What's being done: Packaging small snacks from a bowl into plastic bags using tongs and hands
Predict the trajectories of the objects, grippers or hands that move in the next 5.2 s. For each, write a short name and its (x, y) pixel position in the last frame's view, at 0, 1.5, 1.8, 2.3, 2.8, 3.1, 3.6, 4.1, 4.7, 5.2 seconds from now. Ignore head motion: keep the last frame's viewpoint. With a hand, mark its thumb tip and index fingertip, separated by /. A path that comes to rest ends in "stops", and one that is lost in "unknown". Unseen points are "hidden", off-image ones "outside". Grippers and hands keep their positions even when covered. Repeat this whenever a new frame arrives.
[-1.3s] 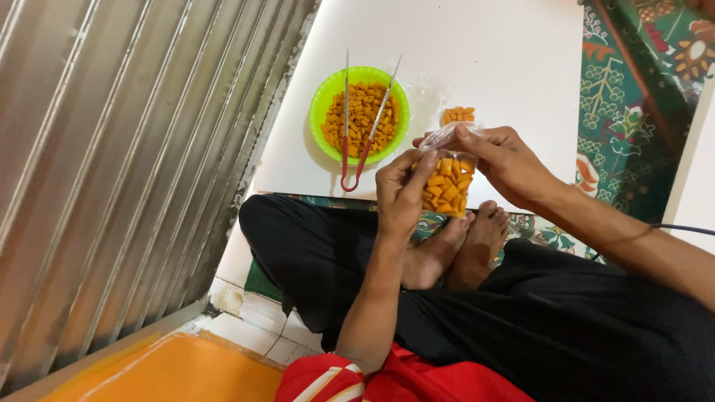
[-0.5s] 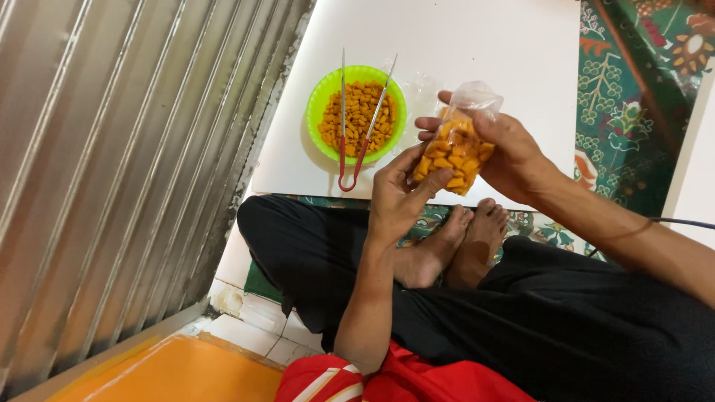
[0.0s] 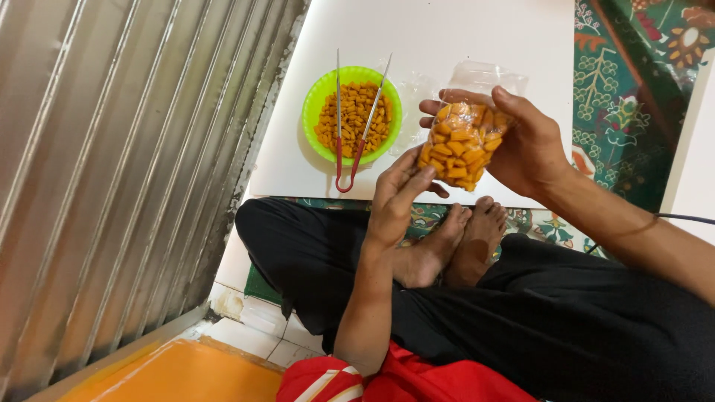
clear plastic bag of orange snacks: (467, 132) (476, 130) (477, 129) (479, 130) (467, 125) (463, 126) (461, 117) (460, 124) (450, 145) (458, 147)
left hand: (430, 169)/(439, 141) (435, 165)/(432, 172) (443, 172)/(435, 187) (443, 179)/(435, 191) (443, 166)/(442, 179) (439, 173)/(442, 189) (462, 179)/(461, 174) (463, 190)/(458, 204) (442, 180)/(438, 158) (448, 183)/(445, 164)
right hand: (500, 87)/(441, 92) (469, 107)/(479, 115) (463, 99)/(465, 110) (465, 90)/(467, 100) (475, 90)/(463, 95) (473, 90)/(466, 109) (488, 92)/(462, 88) (480, 89)/(464, 86) (458, 120)/(450, 106) (468, 121)/(427, 123)

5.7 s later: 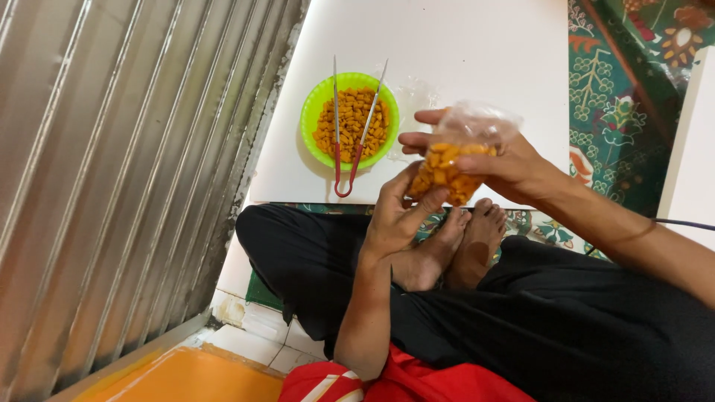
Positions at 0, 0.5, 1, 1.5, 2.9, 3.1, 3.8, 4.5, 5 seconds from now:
clear plastic bag of orange snacks: (459, 160) (461, 158) (454, 168) (453, 172) (452, 175) (449, 173) (431, 202) (455, 174) (456, 177)
left hand: (443, 187)/(443, 172) (447, 181)/(447, 168) (444, 185)/(442, 172) (449, 189)/(443, 183) (452, 182)/(443, 191) (459, 190)/(446, 179) (426, 217)/(421, 214) (444, 190)/(450, 205) (434, 188)/(438, 210)
right hand: (456, 165)/(420, 115) (447, 140)/(422, 137) (441, 154)/(412, 149) (437, 145)/(406, 150) (442, 142)/(405, 146) (437, 146)/(401, 151) (417, 167)/(386, 178) (451, 138)/(407, 144) (445, 138)/(409, 146)

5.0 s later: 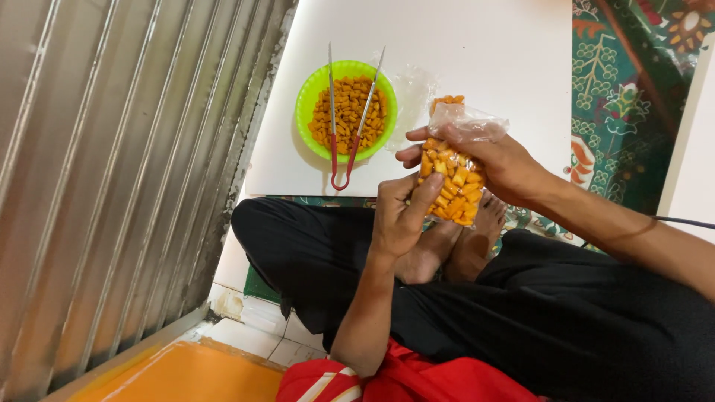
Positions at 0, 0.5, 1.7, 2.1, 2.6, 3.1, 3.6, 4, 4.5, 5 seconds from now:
clear plastic bag of orange snacks: (456, 171) (451, 171) (440, 172) (442, 173) (442, 179) (419, 154) (426, 152) (418, 153) (424, 145) (430, 159)
left hand: (433, 182)/(437, 205) (446, 173)/(438, 189) (453, 177)/(440, 171) (457, 186)/(443, 175) (436, 160)/(437, 174) (406, 157)/(412, 151) (405, 150)/(404, 140) (393, 147)/(395, 151) (410, 148)/(406, 150) (434, 175)/(430, 148)
right hand: (445, 131)/(407, 138) (445, 128)/(408, 135) (430, 143)/(403, 152) (431, 137)/(403, 149) (431, 136)/(406, 150) (432, 148)/(419, 135) (445, 125)/(435, 128) (432, 146)/(433, 148) (421, 182)/(413, 123) (420, 187)/(417, 163)

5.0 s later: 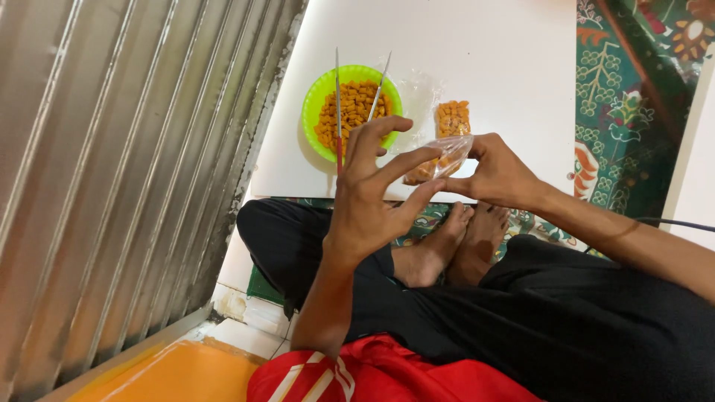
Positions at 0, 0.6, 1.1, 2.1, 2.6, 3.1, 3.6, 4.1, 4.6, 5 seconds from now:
clear plastic bag of orange snacks: (437, 162) (432, 171) (432, 179) (433, 171) (434, 171) (430, 173) (438, 156) (440, 152) (443, 152) (441, 159)
metal tongs with red handle: (353, 124) (353, 124) (353, 124) hidden hidden hidden (353, 124) (329, 131) (337, 124) (317, 142)
left hand: (441, 177)/(437, 150) (445, 187)/(436, 163) (456, 198)/(433, 164) (423, 185)/(410, 177) (432, 203)/(416, 183) (428, 197)/(417, 167) (380, 123)/(326, 99) (332, 123)/(339, 128) (341, 127)/(330, 127) (338, 134)/(332, 131)
right hand: (426, 189)/(423, 166) (430, 193)/(419, 162) (429, 197)/(418, 175) (427, 193)/(422, 164) (428, 195)/(425, 172) (424, 195)/(422, 176) (429, 185)/(433, 161) (431, 165)/(434, 147) (434, 162)/(439, 145) (433, 170)/(437, 154)

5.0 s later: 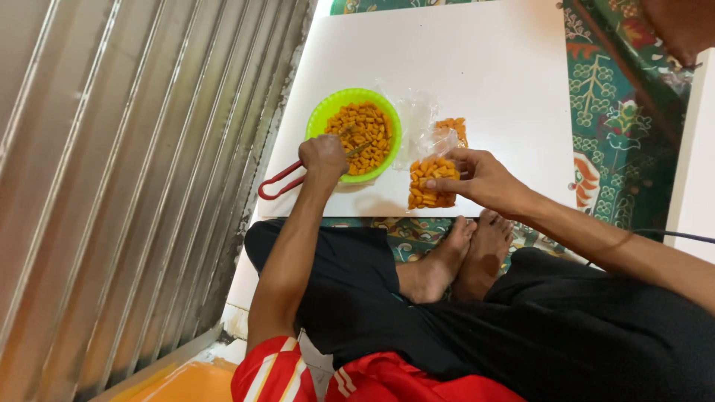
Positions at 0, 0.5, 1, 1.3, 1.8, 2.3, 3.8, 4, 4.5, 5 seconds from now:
clear plastic bag of orange snacks: (433, 175) (430, 182) (431, 184) (432, 185) (431, 181) (430, 183) (427, 181) (430, 174) (430, 162) (431, 144)
metal tongs with red handle: (318, 163) (319, 161) (328, 162) (322, 158) (300, 153) (279, 138) (332, 124) (286, 115) (343, 145) (344, 153)
left hand: (338, 154)/(332, 152) (340, 155)/(336, 155) (346, 153)/(343, 156) (340, 152)/(338, 154) (328, 149)/(325, 147) (324, 146)/(309, 135) (389, 162)/(391, 150) (342, 131)/(385, 109) (369, 134)/(334, 114) (378, 136)/(403, 102)
right hand: (426, 186)/(429, 170) (421, 198)/(421, 177) (424, 201)/(424, 179) (422, 201)/(420, 178) (423, 199)/(434, 186) (431, 197)/(441, 187) (411, 206)/(423, 191) (423, 200)/(419, 168) (423, 186)/(423, 138) (425, 172)/(422, 108)

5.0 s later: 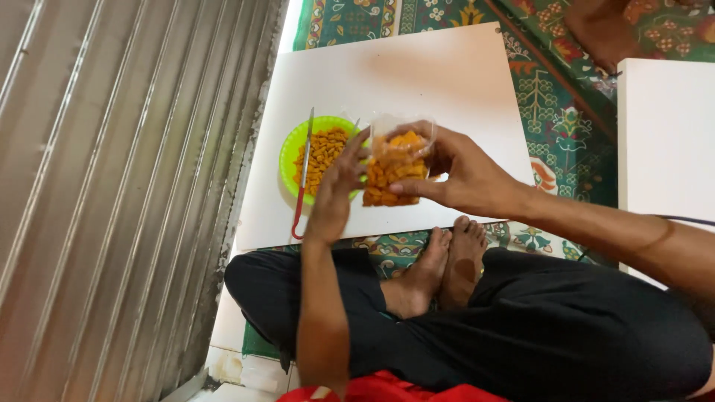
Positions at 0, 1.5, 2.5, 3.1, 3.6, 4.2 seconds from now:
clear plastic bag of orange snacks: (397, 165) (445, 203) (430, 208) (431, 194) (438, 186) (437, 190)
left hand: (347, 163)/(368, 128) (447, 227)/(428, 200) (437, 255)/(415, 206) (428, 233)/(401, 192) (423, 221)/(423, 214) (423, 225)/(423, 215)
right hand: (394, 192)/(385, 134) (437, 188)/(444, 200) (413, 175)/(396, 175) (413, 193)/(393, 163) (419, 176)/(404, 150) (404, 180)/(392, 164)

